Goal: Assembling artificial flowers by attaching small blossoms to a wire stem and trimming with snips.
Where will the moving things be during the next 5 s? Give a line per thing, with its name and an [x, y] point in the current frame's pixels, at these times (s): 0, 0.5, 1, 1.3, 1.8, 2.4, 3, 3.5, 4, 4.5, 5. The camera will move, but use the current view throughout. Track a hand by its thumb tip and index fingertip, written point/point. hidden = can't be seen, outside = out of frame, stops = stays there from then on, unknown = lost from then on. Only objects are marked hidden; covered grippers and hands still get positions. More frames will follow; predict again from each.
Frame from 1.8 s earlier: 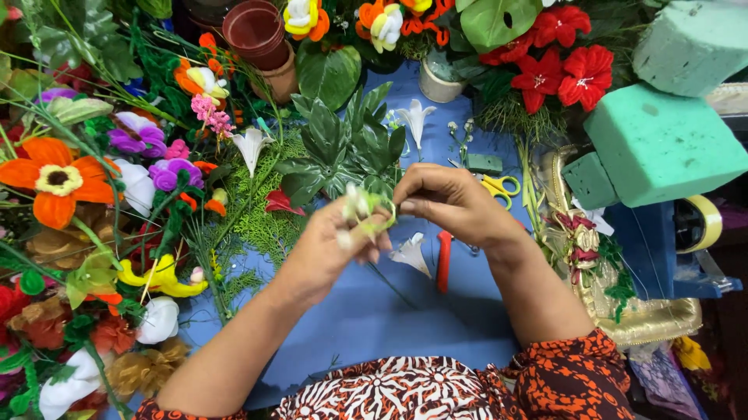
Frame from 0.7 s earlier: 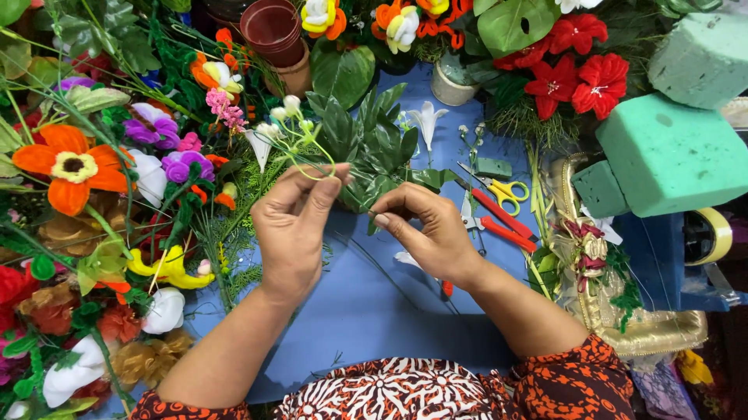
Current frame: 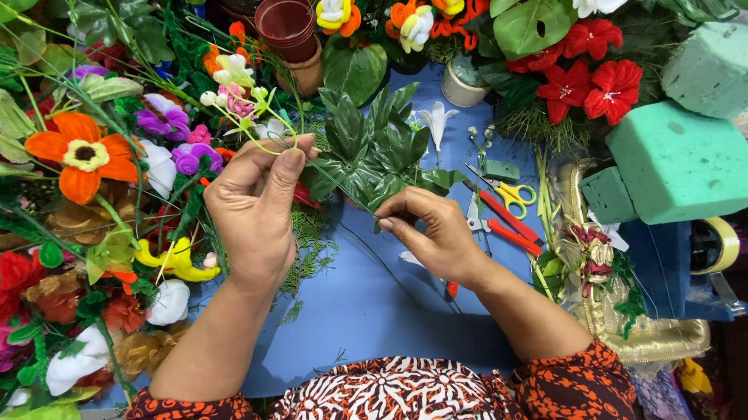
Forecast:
white bud sprig on green wire stem: [264, 126] [257, 127] [250, 129] [301, 134] [369, 163] [381, 150] [373, 151] [371, 151] [372, 150] [367, 148] [364, 147]
left hand: [300, 149]/[305, 145] [297, 150]/[299, 146] [288, 152]/[288, 147] [324, 165]/[325, 156] [387, 194]/[390, 184] [401, 183]/[404, 172] [394, 180]/[398, 174] [393, 182]/[398, 177] [392, 180]/[398, 179] [387, 179]/[390, 184] [385, 178]/[390, 181]
right hand: [380, 218]/[375, 216] [382, 220]/[378, 220] [383, 222]/[379, 222] [382, 239]/[373, 222] [406, 217]/[385, 223] [419, 195]/[408, 198] [406, 206]/[398, 206] [405, 207]/[395, 206] [402, 210]/[395, 209] [398, 216]/[391, 217] [397, 219]/[389, 220]

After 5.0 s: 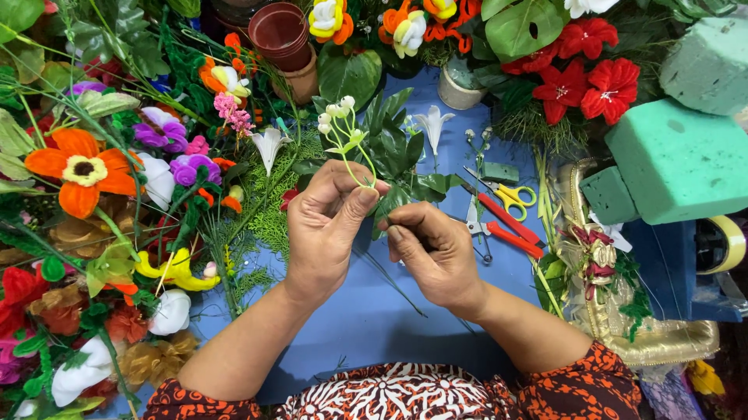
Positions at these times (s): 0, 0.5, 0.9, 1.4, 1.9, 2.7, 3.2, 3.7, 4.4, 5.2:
white bud sprig on green wire stem: [354, 156] [354, 155] [354, 153] [373, 151] [386, 168] [369, 164] stops
left hand: [375, 187]/[381, 190] [371, 186]/[381, 187] [369, 184]/[377, 184] [383, 190]/[392, 179] [407, 204]/[406, 195] [386, 193]/[389, 195] [386, 193]/[389, 195] [388, 196]/[386, 196] [397, 202]/[392, 190] [391, 193]/[392, 189]
right hand: [391, 228]/[383, 228] [391, 227]/[383, 229] [391, 229]/[383, 228] [402, 218]/[390, 218] [402, 213]/[390, 225] [390, 218]/[377, 235] [392, 218]/[380, 238] [392, 223]/[376, 236] [396, 213]/[377, 222] [398, 212]/[380, 224]

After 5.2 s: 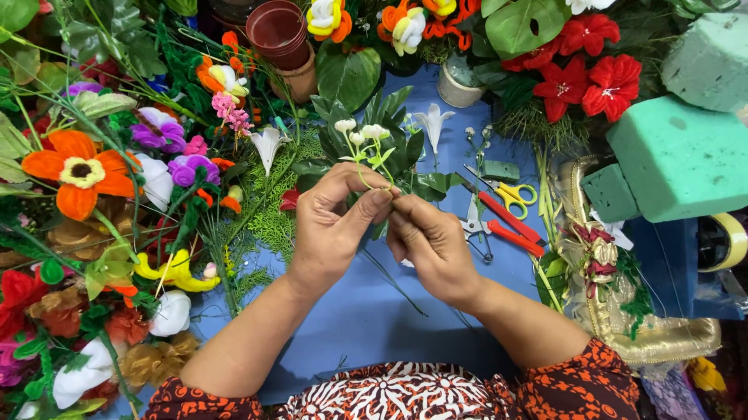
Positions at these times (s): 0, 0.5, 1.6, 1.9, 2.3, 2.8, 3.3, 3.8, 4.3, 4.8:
white bud sprig on green wire stem: [373, 165] [378, 156] [355, 151] [340, 143] [339, 140] [291, 124] [299, 128] [262, 114] [258, 110] [277, 109]
left hand: [390, 191]/[391, 187] [400, 191]/[398, 177] [375, 178]/[376, 173] [363, 168]/[366, 167] [363, 168]/[368, 167] [323, 146]/[329, 148] [330, 151]/[332, 150] [298, 137]/[304, 139] [289, 130]/[294, 133] [333, 142]/[347, 143]
right hand: [397, 210]/[379, 223] [401, 200]/[381, 212] [395, 197]/[374, 194] [392, 189]/[372, 190] [388, 192]/[369, 197] [407, 185]/[383, 181] [403, 190]/[382, 177] [396, 195]/[378, 205] [393, 204]/[378, 219] [407, 187]/[391, 192]

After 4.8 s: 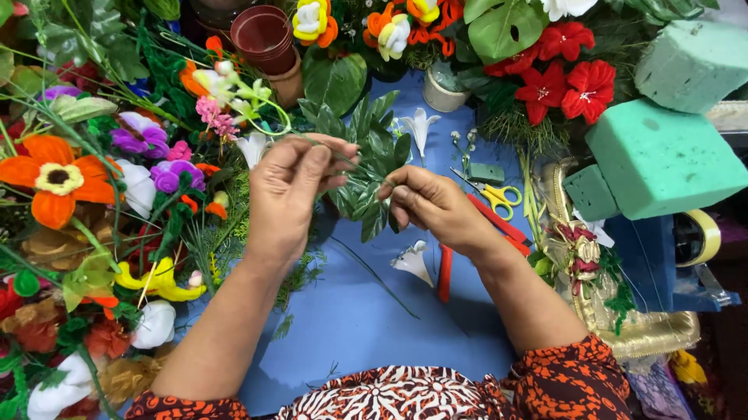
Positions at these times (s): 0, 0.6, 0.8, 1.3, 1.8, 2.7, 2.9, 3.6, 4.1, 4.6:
white bud sprig on green wire stem: [264, 113] [269, 113] [260, 122] [263, 131] [268, 122] [271, 121] [271, 115] [379, 166] [414, 189] [408, 186]
left hand: [321, 146]/[335, 146] [329, 158]/[346, 173] [315, 152]/[339, 164] [300, 143]/[328, 150] [297, 138]/[331, 147] [305, 142]/[330, 136] [299, 141]/[327, 138] [375, 197]/[391, 213] [398, 217]/[409, 224] [394, 217]/[404, 227]
right hand: [395, 191]/[380, 196] [390, 205]/[376, 213] [392, 204]/[379, 212] [394, 203]/[380, 207] [403, 200]/[388, 206] [400, 201]/[383, 208] [396, 205]/[380, 213] [421, 214]/[416, 201] [410, 209]/[409, 204] [408, 207]/[404, 206]

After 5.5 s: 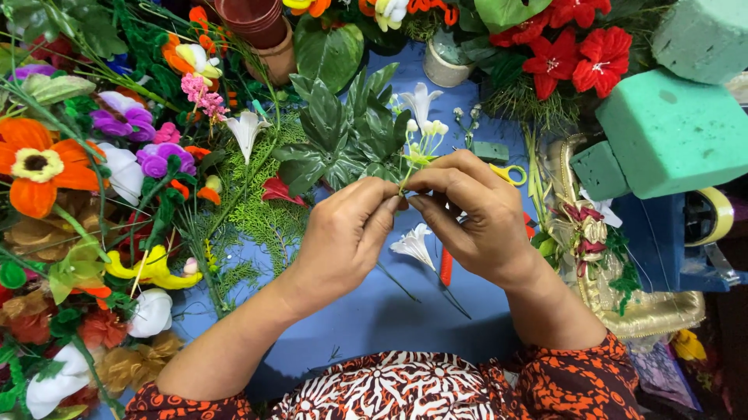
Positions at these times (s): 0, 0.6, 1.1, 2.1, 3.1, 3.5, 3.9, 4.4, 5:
white bud sprig on green wire stem: [414, 166] [390, 145] [385, 141] [376, 134] [382, 142] [375, 138] [347, 125] [356, 120] [379, 131]
red-handled snips: [460, 218] [460, 218] [460, 218] [517, 225] [455, 212] [442, 239] [433, 253] [436, 200] [416, 191]
left hand: [392, 198]/[404, 203] [374, 180]/[391, 191] [365, 175]/[384, 188] [359, 170]/[375, 182] [375, 173]/[391, 187] [370, 173]/[386, 183] [349, 168]/[364, 177] [350, 163]/[371, 172] [360, 169]/[382, 176]
right hand: [413, 190]/[408, 186] [467, 233]/[479, 209] [494, 223]/[491, 202] [535, 242]/[529, 210] [452, 244]/[449, 232] [436, 289]/[394, 204] [425, 284]/[380, 220] [432, 220]/[419, 201] [409, 217]/[418, 170]

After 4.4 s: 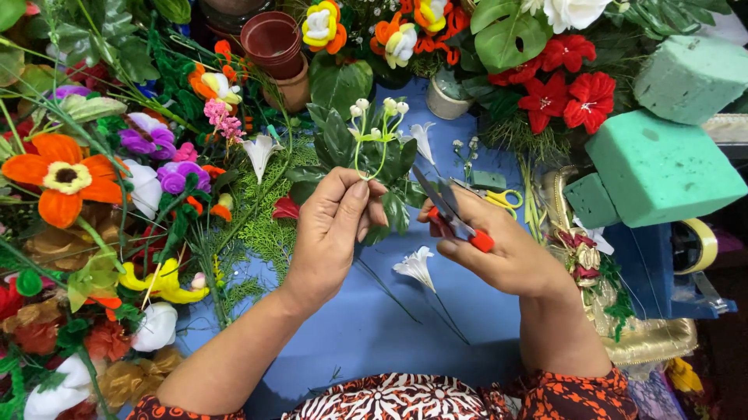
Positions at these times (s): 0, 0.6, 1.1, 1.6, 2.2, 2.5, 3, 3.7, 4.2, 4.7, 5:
white bud sprig on green wire stem: [372, 147] [393, 157] [387, 154] [391, 166] [390, 166] [391, 168] [395, 178] [401, 182] [392, 191] [383, 192] [395, 189]
red-handled snips: [451, 218] [434, 212] [433, 214] [432, 217] [428, 217] [427, 216] [423, 221] [413, 226] [407, 245] [402, 266] [409, 249]
left hand: [365, 185]/[383, 194] [374, 191]/[393, 198] [370, 187]/[387, 192] [371, 188]/[378, 194] [371, 187]/[375, 190] [370, 185]/[377, 189] [367, 185]/[373, 179] [372, 187]/[376, 171] [364, 207]/[372, 193] [355, 221]/[357, 210] [359, 205]/[366, 182]
right hand: [439, 240]/[426, 223] [416, 237]/[425, 194] [417, 233]/[420, 203] [416, 232]/[415, 207] [413, 232]/[417, 204] [411, 234]/[417, 210] [406, 236]/[421, 230] [402, 243]/[409, 259] [404, 264]/[396, 291] [415, 280]/[397, 321] [408, 266]/[388, 297]

